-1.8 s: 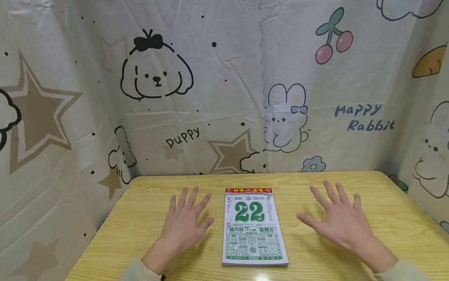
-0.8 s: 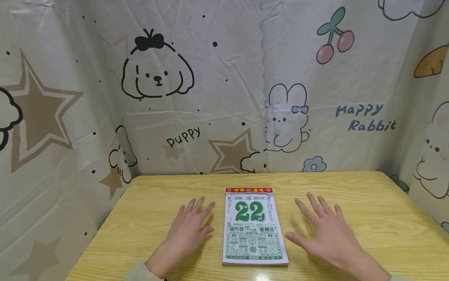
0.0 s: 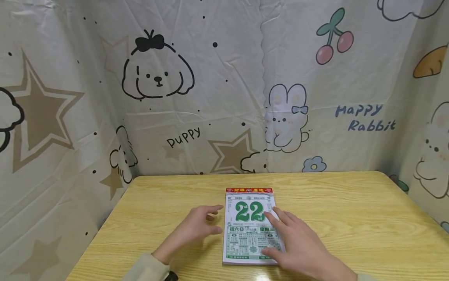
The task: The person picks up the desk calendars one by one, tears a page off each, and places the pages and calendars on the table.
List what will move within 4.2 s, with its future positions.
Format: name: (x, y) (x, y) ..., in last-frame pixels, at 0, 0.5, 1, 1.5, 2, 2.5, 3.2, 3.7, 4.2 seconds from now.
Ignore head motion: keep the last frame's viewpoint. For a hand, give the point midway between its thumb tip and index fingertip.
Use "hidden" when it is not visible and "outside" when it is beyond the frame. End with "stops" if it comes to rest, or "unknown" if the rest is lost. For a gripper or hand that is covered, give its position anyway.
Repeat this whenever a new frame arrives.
calendar page with green number 22: (253, 226) (253, 226) (253, 226) (252, 226) (252, 224) (252, 216) (259, 215) (262, 215) (264, 216)
left hand: (223, 215) (223, 216) (225, 222) (226, 225) (225, 227) (226, 226) (229, 227) (230, 225) (231, 223)
right hand: (260, 228) (246, 232) (241, 240) (241, 244) (246, 237) (252, 226) (266, 215) (273, 212) (274, 212)

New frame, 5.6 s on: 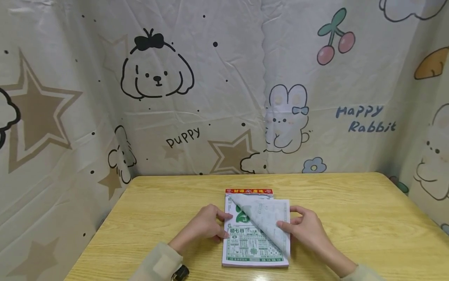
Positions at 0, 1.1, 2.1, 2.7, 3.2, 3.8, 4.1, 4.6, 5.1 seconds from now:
right hand: (279, 215) (282, 214) (282, 215) (284, 216) (285, 216) (287, 217) (287, 215) stops

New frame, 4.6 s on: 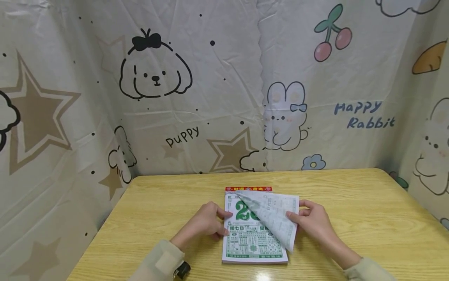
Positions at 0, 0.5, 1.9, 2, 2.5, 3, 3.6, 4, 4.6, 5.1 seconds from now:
calendar page with green number 22: (274, 214) (274, 214) (276, 215) (276, 215) (275, 215) (277, 216) (280, 217) stops
right hand: (288, 208) (288, 210) (288, 211) (288, 210) (288, 210) (289, 213) (292, 209) (292, 208) (294, 208) (297, 209)

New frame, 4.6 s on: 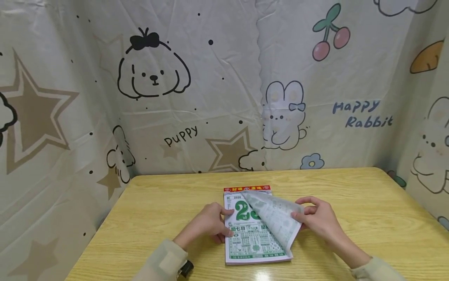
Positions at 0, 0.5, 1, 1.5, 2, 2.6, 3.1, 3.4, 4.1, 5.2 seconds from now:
calendar page with green number 22: (279, 216) (281, 217) (283, 217) (285, 218) (287, 217) (289, 218) (290, 219) (290, 219) (296, 218) (299, 218)
right hand: (292, 207) (295, 208) (299, 209) (302, 211) (305, 211) (307, 211) (309, 211) (310, 211) (317, 211) (320, 212)

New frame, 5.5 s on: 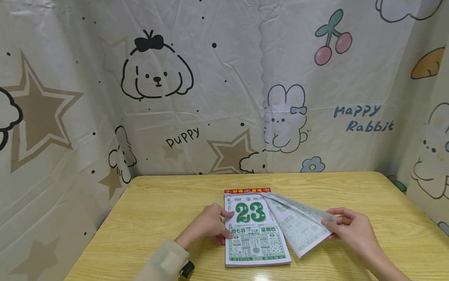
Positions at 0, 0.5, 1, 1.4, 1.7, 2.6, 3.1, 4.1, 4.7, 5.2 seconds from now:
calendar page with green number 22: (300, 221) (303, 220) (304, 220) (305, 218) (306, 217) (315, 211) (322, 212) (328, 219) (323, 224) (322, 226)
right hand: (322, 214) (326, 215) (328, 215) (331, 215) (333, 213) (340, 211) (350, 209) (331, 236) (309, 230) (309, 238)

